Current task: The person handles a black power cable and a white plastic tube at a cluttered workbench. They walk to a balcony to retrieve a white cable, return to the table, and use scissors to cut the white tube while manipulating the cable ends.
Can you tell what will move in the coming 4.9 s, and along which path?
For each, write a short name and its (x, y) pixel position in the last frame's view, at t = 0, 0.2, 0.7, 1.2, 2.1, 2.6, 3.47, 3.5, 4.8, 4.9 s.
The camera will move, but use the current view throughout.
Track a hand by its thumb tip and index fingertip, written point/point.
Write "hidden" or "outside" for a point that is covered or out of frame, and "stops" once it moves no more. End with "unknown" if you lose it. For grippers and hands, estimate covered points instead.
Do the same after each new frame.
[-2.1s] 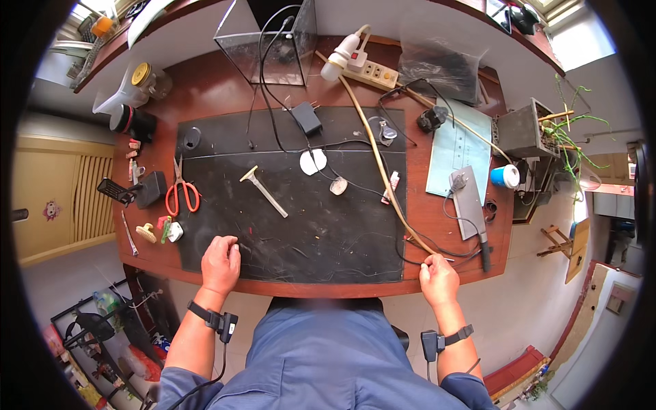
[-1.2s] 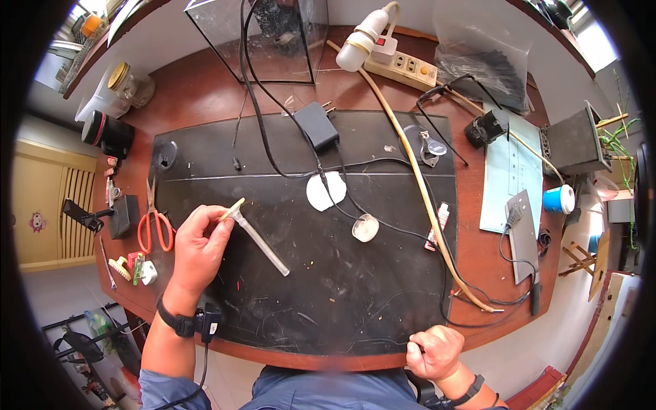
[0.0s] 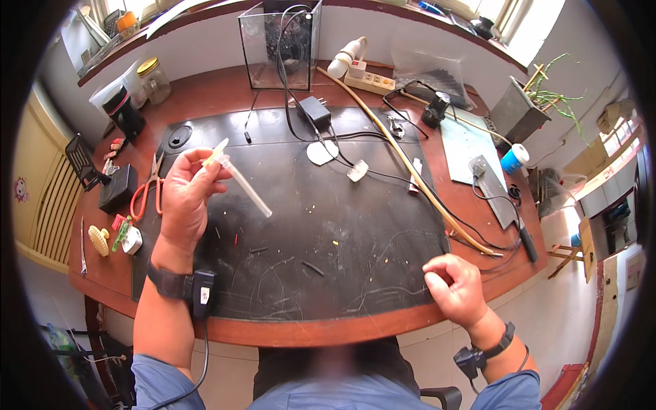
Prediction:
clear plastic tube with yellow ring: (242, 182) (259, 188) (260, 192) (255, 188) (255, 188) (260, 188) (227, 186) stops
black power cable with adapter and round head: (320, 139) (320, 139) (320, 139) (326, 143) (345, 121) (350, 124) (336, 143) (336, 140) (370, 82) (380, 75)
left hand: (212, 160)/(213, 153) (218, 159)/(224, 151) (214, 154)/(226, 155) (212, 155)/(225, 151) (218, 157)/(228, 151) (223, 157)/(233, 151) (201, 123)/(191, 117) (209, 106)/(200, 100) unknown
right hand: (428, 276)/(428, 270) (428, 246)/(425, 239) (304, 100)/(300, 106) (331, 142)/(341, 134) (356, 128)/(363, 130) (356, 138)/(366, 137) (343, 155)/(351, 152) (342, 156)/(350, 153) (376, 109)/(383, 90) (388, 104)/(393, 87)

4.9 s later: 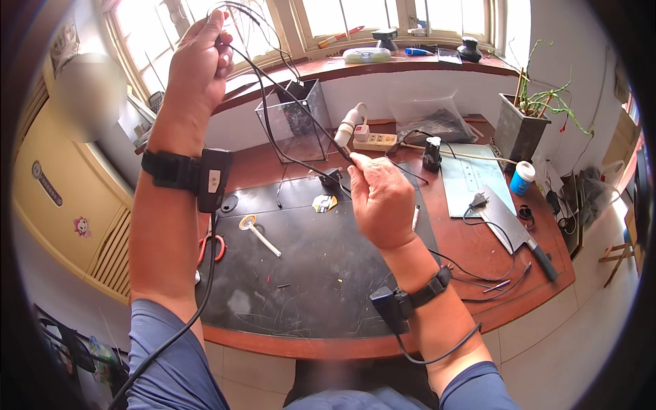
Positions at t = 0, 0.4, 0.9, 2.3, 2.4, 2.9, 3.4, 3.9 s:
black power cable with adapter and round head: (341, 151) (372, 172) (400, 274) (375, 217) (373, 220) (294, 269) (302, 274) (303, 273)
small black pump with cord: (295, 90) (295, 213) (317, 232) (328, 230) stops
left hand: (218, 12)/(229, 14) (209, 50)/(222, 53) (223, 209)/(233, 210) (268, 272)/(269, 264) (255, 253)/(254, 246) (314, 278)/(313, 246) (299, 287)/(303, 279) (302, 289)/(307, 282)
right hand: (356, 169)/(356, 156) (396, 181)/(395, 169) (435, 245)/(434, 237) (409, 210)/(409, 206) (402, 212)/(406, 204) (335, 270)/(330, 262) (348, 285)/(342, 275) (347, 287)/(345, 276)

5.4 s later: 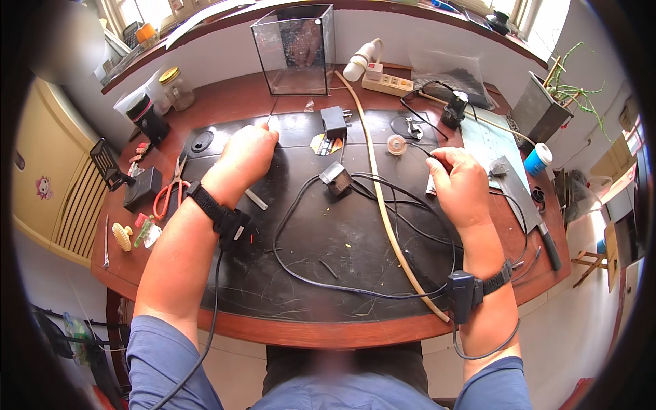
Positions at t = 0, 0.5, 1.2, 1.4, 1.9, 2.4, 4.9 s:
black power cable with adapter and round head: (424, 152) (428, 151) (443, 165) stops
long yellowish hose: (380, 200) (380, 200) (379, 196) (383, 196) (373, 190) (402, 190) (447, 56)
small black connector piece: (266, 127) hidden hidden hidden (357, 302) hidden hidden
left hand: (258, 150)/(270, 144) (277, 181)/(281, 175) (339, 308)/(340, 301) (349, 311)/(349, 302) (356, 308)/(357, 297) (353, 305)/(352, 297) (352, 322)/(350, 313)
right hand: (431, 162)/(433, 157) (440, 168)/(450, 145) (436, 311)/(443, 302) (446, 311)/(458, 308) (394, 329)/(406, 321) (447, 326)/(453, 325) unknown

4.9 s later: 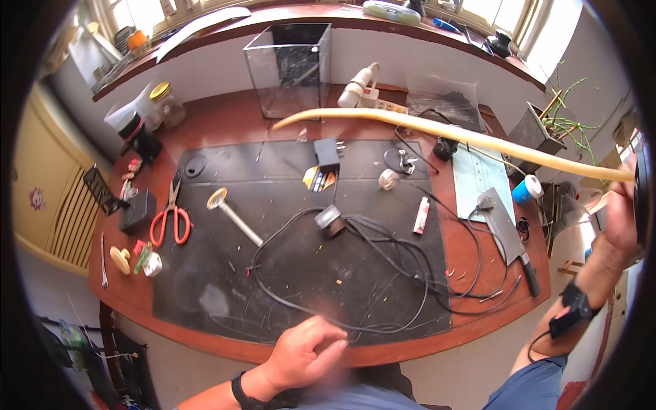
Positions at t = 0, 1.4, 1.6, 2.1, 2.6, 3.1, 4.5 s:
long yellowish hose: (451, 132) (338, 141) (338, 141) hidden hidden hidden hidden
small black connector piece: hidden (502, 338) (534, 344) (571, 349) hidden hidden hidden
left hand: (343, 344)/(342, 336) (504, 327)/(491, 350) (513, 332)/(499, 348) (571, 336)/(559, 343) (559, 313)/(551, 312) (594, 310)/(590, 309) (617, 280)/(614, 281)

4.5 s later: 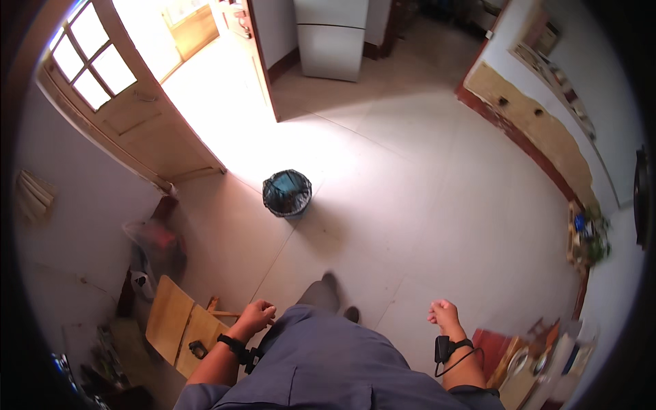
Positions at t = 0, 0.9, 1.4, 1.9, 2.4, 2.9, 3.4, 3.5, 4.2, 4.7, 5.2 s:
left hand: (274, 308)/(273, 310) (259, 132)/(261, 139) (206, 116)/(208, 121) (176, 111)/(179, 114) (136, 121)/(139, 124) (108, 143)/(110, 144) (89, 176)/(92, 177) (81, 187)/(84, 188) (68, 248)/(70, 247) (60, 304)/(62, 304) (65, 326)/(66, 326)
right hand: (431, 304)/(428, 305) (288, 78)/(287, 84) (173, 59)/(169, 63) (149, 60)/(148, 60) (141, 81)/(141, 81) (118, 105)/(118, 107) (84, 156)/(84, 157) (81, 162)/(82, 163) (57, 240)/(58, 241) (58, 266)/(60, 266) (57, 309)/(58, 310)

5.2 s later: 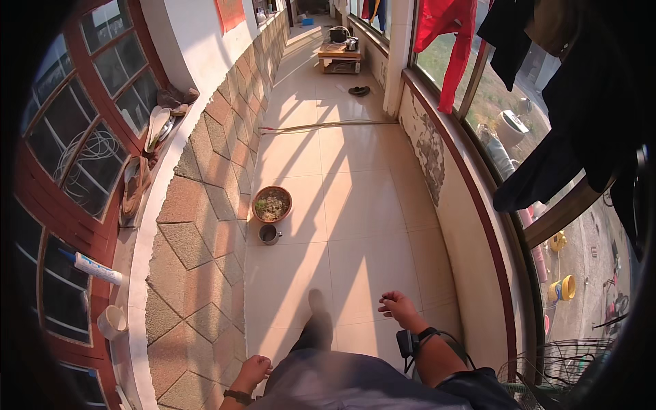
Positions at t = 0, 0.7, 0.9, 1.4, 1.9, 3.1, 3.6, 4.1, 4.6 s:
left hand: (269, 361)/(271, 362) (284, 155)/(284, 159) (282, 137)/(282, 142) (280, 83)/(280, 87) (280, 70)/(280, 72) (288, 42)/(288, 43) (318, 34)/(319, 34) (325, 37)/(325, 38) (336, 20)/(337, 20)
right hand: (384, 302)/(383, 297) (393, 180)/(399, 180) (373, 121)/(376, 122) (354, 90)/(352, 92) (334, 66)/(336, 66) (326, 46)/(325, 46) (325, 45)/(326, 47) (314, 45)/(314, 46) (319, 41)/(320, 42)

